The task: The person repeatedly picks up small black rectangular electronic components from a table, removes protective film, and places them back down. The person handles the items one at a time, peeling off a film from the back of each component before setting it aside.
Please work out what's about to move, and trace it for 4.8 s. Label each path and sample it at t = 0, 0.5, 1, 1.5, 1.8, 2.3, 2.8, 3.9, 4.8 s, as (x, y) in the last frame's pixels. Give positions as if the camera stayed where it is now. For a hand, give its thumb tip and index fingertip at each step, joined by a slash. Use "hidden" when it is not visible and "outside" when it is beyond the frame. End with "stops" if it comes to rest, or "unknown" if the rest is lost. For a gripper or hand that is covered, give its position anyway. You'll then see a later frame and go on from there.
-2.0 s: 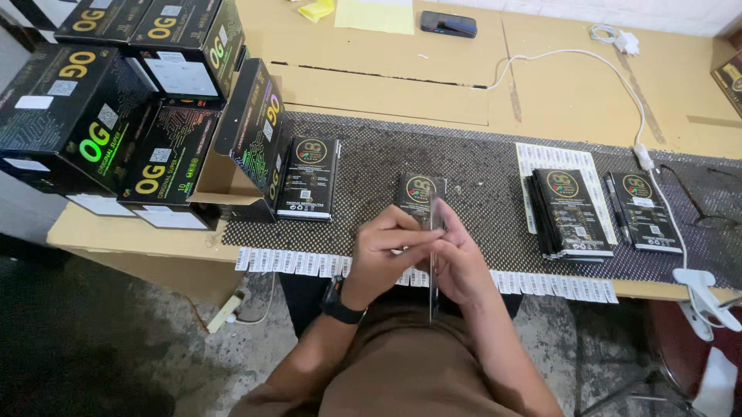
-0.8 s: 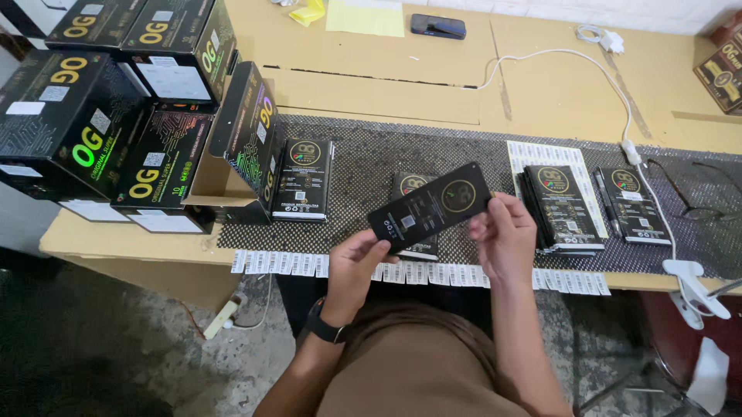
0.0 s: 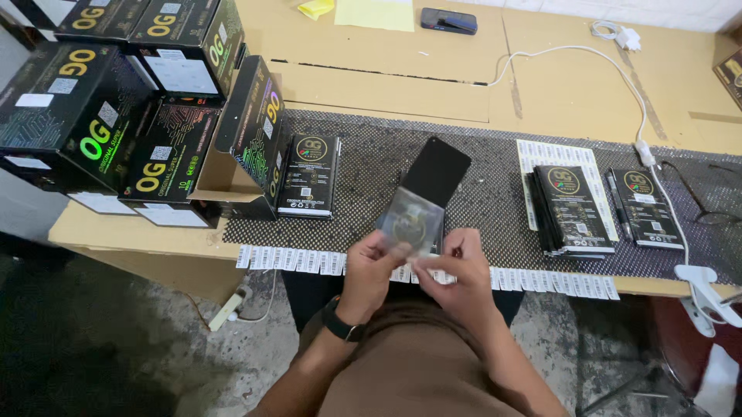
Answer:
phone screen with printed film: (427, 193) (452, 227) (452, 239) (443, 241) (442, 238) (446, 252) (453, 255) (467, 232) (452, 208)
left hand: (414, 246)/(407, 250) (404, 274)/(405, 249) (379, 255)/(375, 220) (369, 256)/(362, 215) (374, 251)/(369, 213) (375, 256)/(376, 214) (393, 261)/(408, 233) (400, 212)/(412, 208) (412, 247)/(412, 225)
right hand: (415, 263)/(416, 262) (540, 286)/(534, 286) (525, 311)/(519, 311) (519, 311)/(512, 313) (524, 276)/(521, 271) (512, 281)/(515, 277) (526, 270)/(524, 268) (549, 256)/(553, 259) (480, 247)/(473, 208)

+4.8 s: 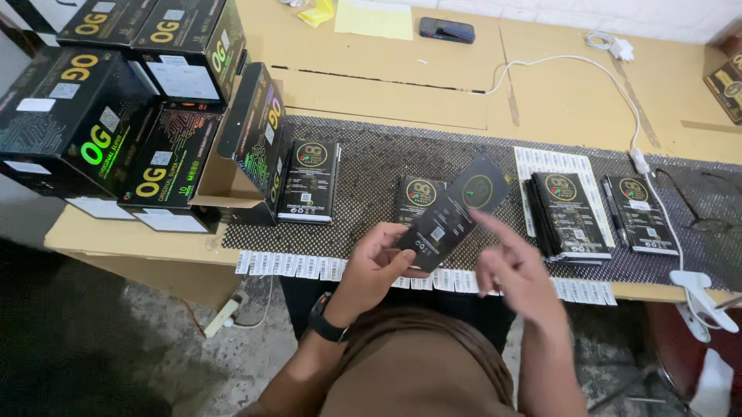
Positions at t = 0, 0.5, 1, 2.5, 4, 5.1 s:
phone screen with printed film: (452, 214) (434, 203) (438, 208) (419, 216) (428, 238) (470, 241)
small white barcode sticker: hidden hidden hidden hidden (602, 297) (492, 239)
left hand: (413, 252)/(413, 231) (423, 256)/(411, 243) (425, 259)/(413, 244) (409, 247)/(410, 217) (420, 305)/(440, 249) (459, 290)/(468, 243)
right hand: (480, 253)/(473, 214) (424, 263)/(423, 244) (437, 245)/(429, 250) (406, 286)/(420, 239) (617, 302)/(614, 307) (494, 246)/(519, 246)

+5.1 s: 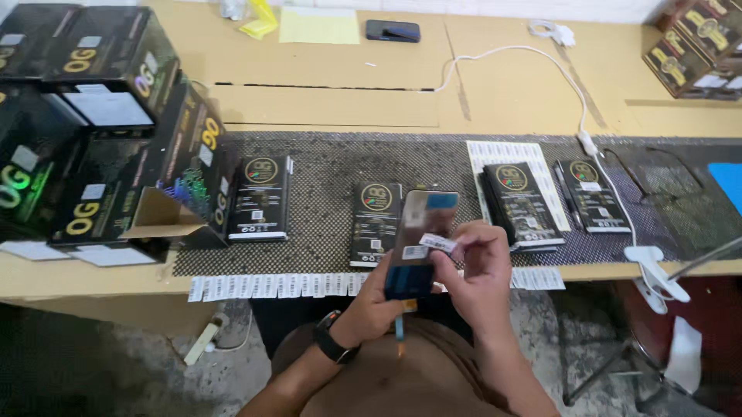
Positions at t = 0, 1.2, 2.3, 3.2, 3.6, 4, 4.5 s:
phone screen with printed film: (421, 244) (382, 214) (518, 241) (498, 231) (465, 236) hidden hidden
black OG packaging sleeve: (374, 224) (374, 224) (364, 231) (377, 264) (392, 273) (402, 256) (549, 194)
small white barcode sticker: (437, 242) (376, 205) hidden hidden hidden hidden hidden
left hand: (415, 295)/(419, 247) (388, 279)/(389, 220) (393, 250)/(372, 239) (393, 291)/(406, 224) (421, 291)/(409, 226) (422, 268)/(387, 202) (301, 246)/(275, 214)
right hand: (440, 249)/(464, 247) (430, 264)/(449, 222) (503, 267)/(511, 256) (483, 257)/(486, 239) (454, 273)/(454, 239) (405, 289)/(407, 254) (547, 195)/(565, 174)

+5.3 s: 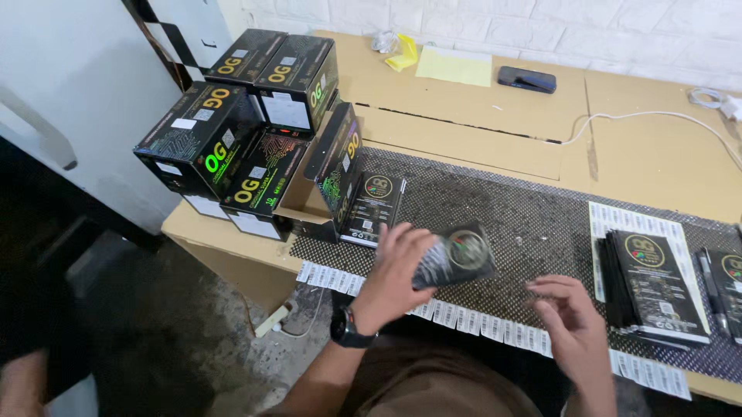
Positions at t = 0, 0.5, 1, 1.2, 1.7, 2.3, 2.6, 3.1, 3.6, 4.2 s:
phone screen with printed film: hidden hidden (555, 327) (620, 323) (585, 323) (513, 261) (498, 237) (502, 248) (487, 237) (463, 220)
black OG packaging sleeve: (442, 259) (478, 320) (524, 313) (490, 274) (427, 238) (430, 245) stops
left hand: (436, 295)/(436, 240) (444, 333)/(474, 299) (474, 302)/(526, 284) (454, 292)/(491, 251) (461, 291)/(450, 267) (481, 325)/(506, 267) (484, 325)/(503, 241) (489, 301)/(503, 251) (482, 284)/(485, 238) (464, 269)/(482, 235)
right hand: (540, 302)/(532, 292) (539, 322)/(532, 352) (581, 344)/(574, 368) (654, 348)/(644, 358) (630, 344)/(619, 344) (587, 300)/(541, 320) (488, 324)/(486, 337) (510, 320)/(500, 355) (472, 320)/(471, 327) (480, 360)/(477, 339)

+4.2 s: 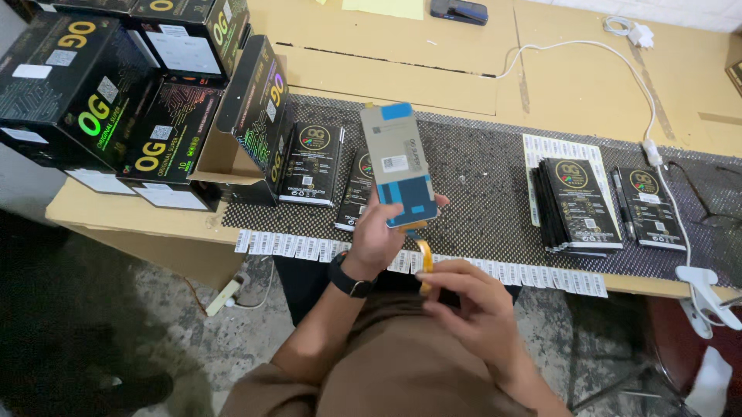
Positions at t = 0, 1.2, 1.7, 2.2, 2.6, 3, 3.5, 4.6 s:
phone screen with printed film: (399, 164) (434, 192) (449, 228) (469, 264) (461, 224) (465, 217) (470, 227) (455, 281)
left hand: (406, 215)/(420, 178) (434, 242)/(432, 195) (440, 291)/(460, 233) (453, 317)/(472, 280) (451, 276)/(454, 213) (459, 275)/(450, 198) (472, 295)/(483, 281) (459, 208)/(471, 202)
right hand: (427, 301)/(422, 282) (434, 255)/(472, 206) (457, 271)/(452, 255) (506, 227)/(469, 179) (498, 203)/(503, 168) (470, 206)/(499, 163) (469, 206)/(458, 169) (443, 261)/(435, 237)

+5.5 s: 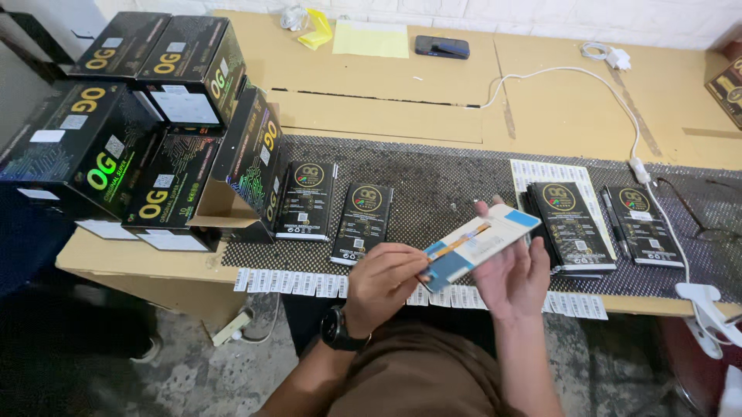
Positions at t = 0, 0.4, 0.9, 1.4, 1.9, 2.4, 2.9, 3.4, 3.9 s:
phone screen with printed film: (477, 247) (445, 210) (461, 213) (436, 204) (465, 232) (463, 240) (457, 239) (452, 237) (457, 242)
left hand: (430, 266)/(433, 264) (401, 245)/(404, 235) (436, 264)/(432, 248) (401, 254)/(400, 250) (404, 272)/(410, 247) (391, 269)/(389, 209) (387, 263)/(386, 207) stops
right hand: (540, 238)/(499, 200) (514, 209)/(514, 200) (463, 222)/(464, 227) (496, 320)/(499, 312) (548, 300)/(542, 297) (541, 312)/(535, 310) (537, 302)/(530, 298) (531, 284)/(531, 279) (534, 268)/(540, 263)

